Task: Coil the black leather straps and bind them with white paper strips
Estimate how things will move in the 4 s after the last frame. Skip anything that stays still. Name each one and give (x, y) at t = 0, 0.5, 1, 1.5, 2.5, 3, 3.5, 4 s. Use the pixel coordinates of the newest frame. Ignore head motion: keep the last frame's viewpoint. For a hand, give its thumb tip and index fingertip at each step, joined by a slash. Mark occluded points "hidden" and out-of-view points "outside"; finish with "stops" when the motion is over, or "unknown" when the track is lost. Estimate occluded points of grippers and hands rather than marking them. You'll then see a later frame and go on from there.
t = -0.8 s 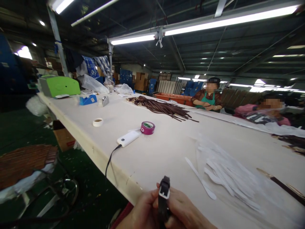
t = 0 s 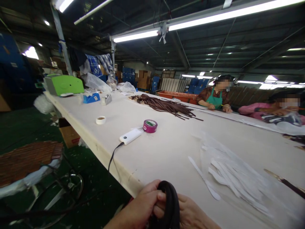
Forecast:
black leather strap: (168, 205) (167, 201) (158, 184) (162, 197) (166, 186) (168, 183) (165, 169) (152, 157)
white paper strip: (204, 179) (204, 179) (204, 179) (204, 179) (204, 179) (204, 179) (210, 181) (207, 164)
left hand: (166, 199)/(166, 193) (166, 193)/(168, 187) (156, 180)/(159, 176) (165, 180)/(169, 166) (164, 188)/(166, 170) (162, 182)/(163, 168) (162, 166)/(162, 160) (156, 157)/(159, 157)
right hand: (160, 223)/(150, 211) (163, 217)/(152, 206) (167, 215)/(158, 202) (169, 186)/(157, 163) (167, 174)/(164, 173) (173, 171)/(170, 168) (198, 167)/(200, 166) (199, 159)/(198, 161)

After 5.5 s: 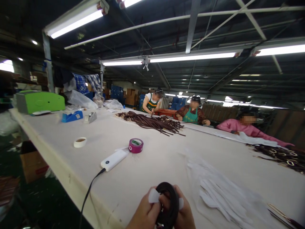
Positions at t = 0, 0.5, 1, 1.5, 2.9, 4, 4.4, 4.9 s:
black leather strap: (167, 205) (168, 207) (179, 227) outside (164, 207) (168, 213) stops
white paper strip: (157, 197) (156, 200) (169, 218) (168, 211) (158, 184) (162, 188) stops
left hand: (161, 200)/(164, 192) (160, 196)/(164, 188) (174, 222)/(180, 203) (167, 215)/(170, 219) (158, 187)/(158, 190) (162, 197)/(164, 196) (162, 197)/(166, 198) (160, 195)/(163, 198)

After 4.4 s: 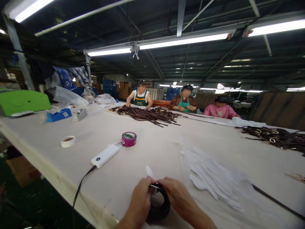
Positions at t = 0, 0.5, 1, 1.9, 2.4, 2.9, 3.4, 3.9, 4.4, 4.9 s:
black leather strap: (158, 202) (158, 203) (158, 203) (156, 202) (155, 200) (156, 198) (151, 199) (156, 192) (163, 196) (167, 195)
white paper strip: (152, 180) (153, 181) (153, 182) (154, 184) (152, 186) (151, 183) (149, 180) (148, 186) (154, 195) (169, 200)
left hand: (153, 188)/(157, 188) (152, 186)/(155, 187) (150, 182)/(153, 188) (149, 183)/(152, 190) (146, 182)/(148, 187) (145, 184)/(148, 176) (143, 182)/(146, 172) (146, 189)/(147, 190) (154, 199)/(154, 202) (157, 195)/(163, 185)
right hand: (162, 185)/(155, 188) (162, 187)/(155, 184) (161, 187)/(156, 183) (157, 211)/(157, 174) (162, 212)/(159, 168) (156, 207)/(158, 168) (155, 194)/(151, 183) (159, 208)/(149, 188) (157, 206)/(153, 206) (167, 204)/(162, 207)

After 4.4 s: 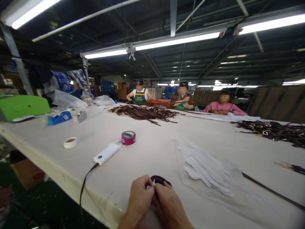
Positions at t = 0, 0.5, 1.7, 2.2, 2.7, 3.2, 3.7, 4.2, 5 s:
black leather strap: (160, 186) (163, 184) (170, 182) (169, 182) (161, 168) (160, 173) (155, 164) (155, 172) (155, 175)
white paper strip: (152, 185) (165, 188) (176, 199) (171, 176) (165, 159) (158, 162) (161, 174) (159, 168) (159, 169)
left hand: (152, 189)/(152, 191) (155, 184)/(159, 176) (168, 198)/(178, 188) (171, 187)/(176, 188) (162, 169)/(164, 170) (161, 167)/(161, 171) (151, 160)/(152, 161) (160, 170)/(161, 173) (157, 173)/(159, 164)
right hand: (155, 195)/(151, 195) (163, 192)/(159, 194) (177, 197)/(170, 201) (172, 179)/(173, 181) (168, 159)/(171, 167) (164, 157)/(164, 163) (172, 180)/(164, 174) (159, 167)/(160, 176) (158, 166)/(162, 176)

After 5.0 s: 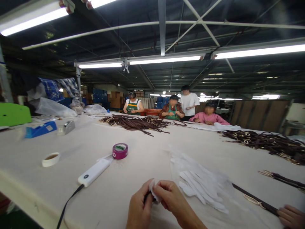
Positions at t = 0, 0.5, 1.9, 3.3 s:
black leather strap: (150, 196) (151, 194) (160, 215) (167, 205)
white paper strip: (153, 189) (155, 189) (159, 191) (156, 210)
left hand: (152, 194)/(154, 182) (149, 195)/(153, 187) (157, 213)/(163, 214) (161, 209)/(156, 208)
right hand: (153, 185)/(158, 198) (152, 187)/(159, 188) (158, 170)/(159, 180) unknown

